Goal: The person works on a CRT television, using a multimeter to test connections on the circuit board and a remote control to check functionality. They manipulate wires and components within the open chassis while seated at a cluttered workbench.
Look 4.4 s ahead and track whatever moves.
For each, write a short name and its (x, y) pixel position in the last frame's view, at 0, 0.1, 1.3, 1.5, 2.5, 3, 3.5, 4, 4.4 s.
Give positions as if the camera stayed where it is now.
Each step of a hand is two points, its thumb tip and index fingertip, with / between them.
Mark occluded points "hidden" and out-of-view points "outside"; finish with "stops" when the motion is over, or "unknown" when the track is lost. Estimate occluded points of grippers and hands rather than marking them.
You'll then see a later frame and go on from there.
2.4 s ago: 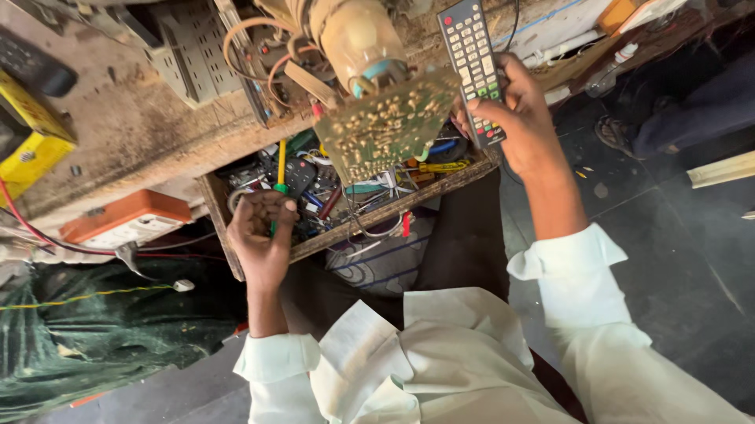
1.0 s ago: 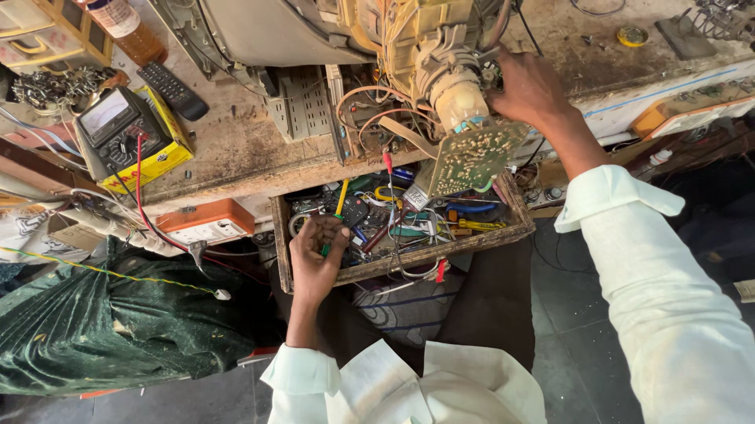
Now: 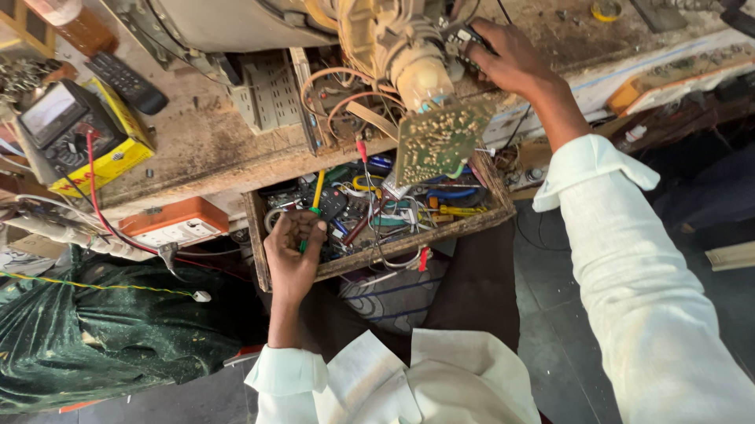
right hand: (468, 49)/(467, 30) (470, 41)/(474, 19) (464, 60)/(472, 35) (487, 50)/(474, 33) (467, 57)/(470, 35) (488, 50)/(473, 27) (466, 66)/(473, 40) (473, 64)/(477, 39) (489, 47)/(474, 26)

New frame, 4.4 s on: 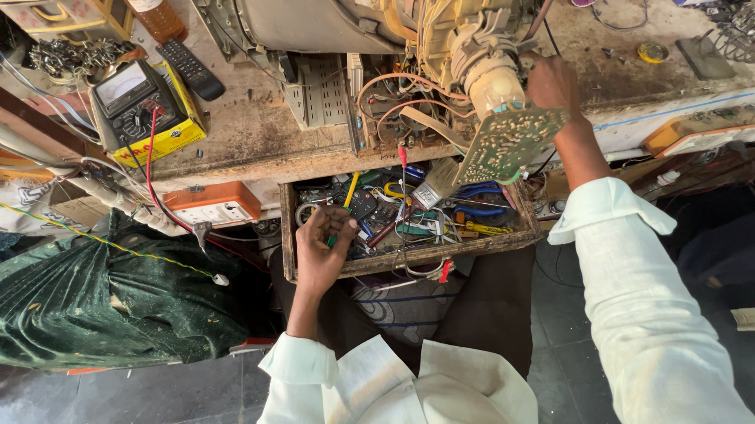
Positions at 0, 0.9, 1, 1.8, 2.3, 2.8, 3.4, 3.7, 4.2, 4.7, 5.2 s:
right hand: (528, 68)/(516, 46) (505, 66)/(528, 74) (506, 68)/(529, 77) (510, 63)/(520, 56) (504, 70)/(530, 82) (512, 89)/(519, 53) (507, 93)/(523, 60) (505, 86)/(515, 44) (522, 82)/(529, 81) (523, 80)/(530, 83) (511, 83)/(518, 75)

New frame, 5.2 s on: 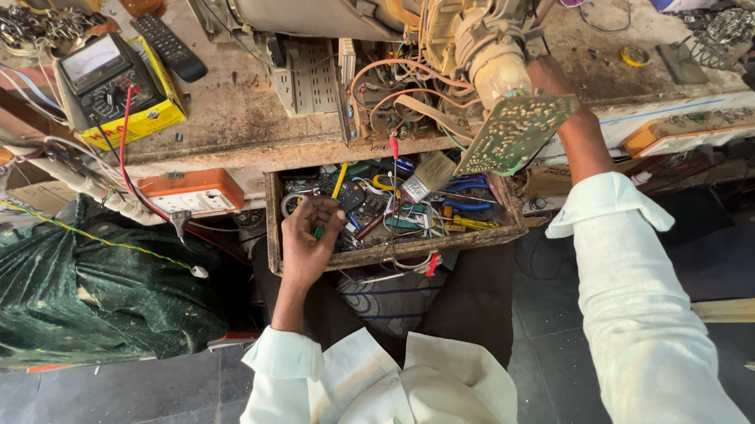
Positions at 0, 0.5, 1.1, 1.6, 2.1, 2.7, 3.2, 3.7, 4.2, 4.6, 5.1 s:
black remote with white and green buttons: hidden hidden (435, 200) (403, 228) hidden hidden hidden hidden hidden hidden hidden
left hand: (342, 213)/(336, 207) (339, 212)/(332, 206) (380, 256)/(368, 239) (376, 253)/(371, 245) (371, 248)/(367, 240) (364, 243)/(361, 236) stops
right hand: (504, 83)/(512, 75) (549, 142)/(569, 124) (448, 214)/(451, 192) (395, 226)/(391, 189) (403, 191)/(402, 183) (405, 161)/(409, 156) (402, 159)/(403, 149) (402, 156)/(406, 146) stops

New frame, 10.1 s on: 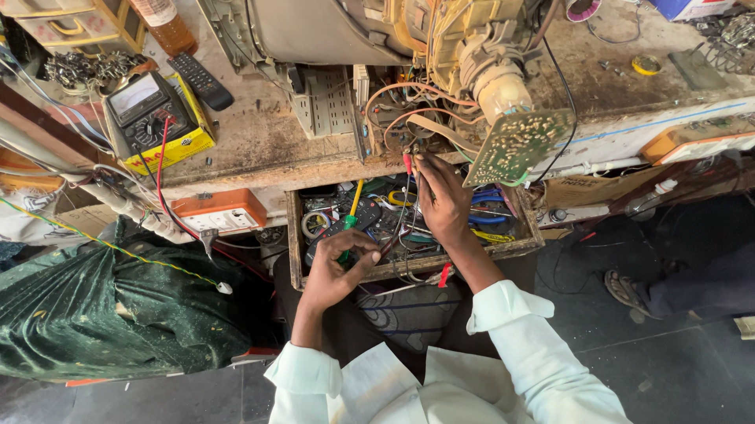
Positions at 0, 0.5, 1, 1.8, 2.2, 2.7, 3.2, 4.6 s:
left hand: (377, 257)/(375, 251) (377, 255)/(376, 251) (390, 219)/(388, 213) (413, 197)/(408, 164) (413, 198)/(408, 162) (411, 197)/(409, 161) (412, 194)/(409, 161) (406, 185)/(408, 155)

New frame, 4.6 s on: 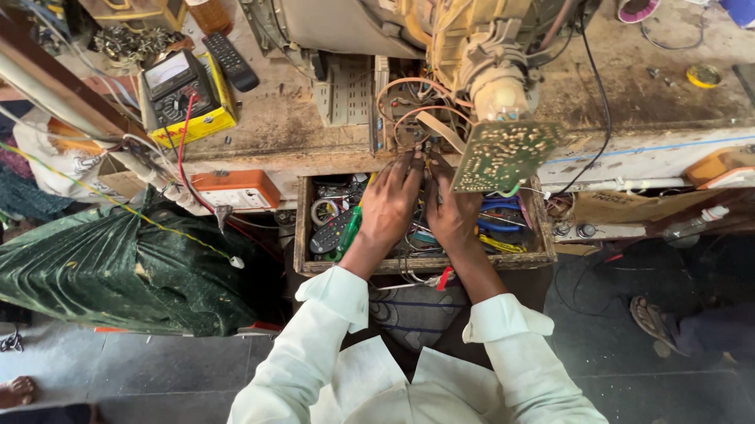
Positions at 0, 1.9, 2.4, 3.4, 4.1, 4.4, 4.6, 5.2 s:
AV cable with red and yellow plugs: (419, 200) hidden (444, 177) (400, 220) (394, 227) (383, 238) (386, 239) (361, 241)
left hand: (412, 182)/(416, 152) (437, 177)/(429, 157) (439, 175)/(430, 159) (376, 196)/(368, 192) (379, 200)/(371, 192) (390, 213)/(387, 194) (388, 212)/(387, 198) (367, 204)/(369, 193)
right hand: (434, 177)/(434, 161) (434, 169)/(437, 160) (431, 173)/(442, 164) (432, 175)/(440, 166) (415, 183)/(418, 173) (398, 202)/(395, 189) (394, 204)/(392, 192) (453, 222)/(431, 202)

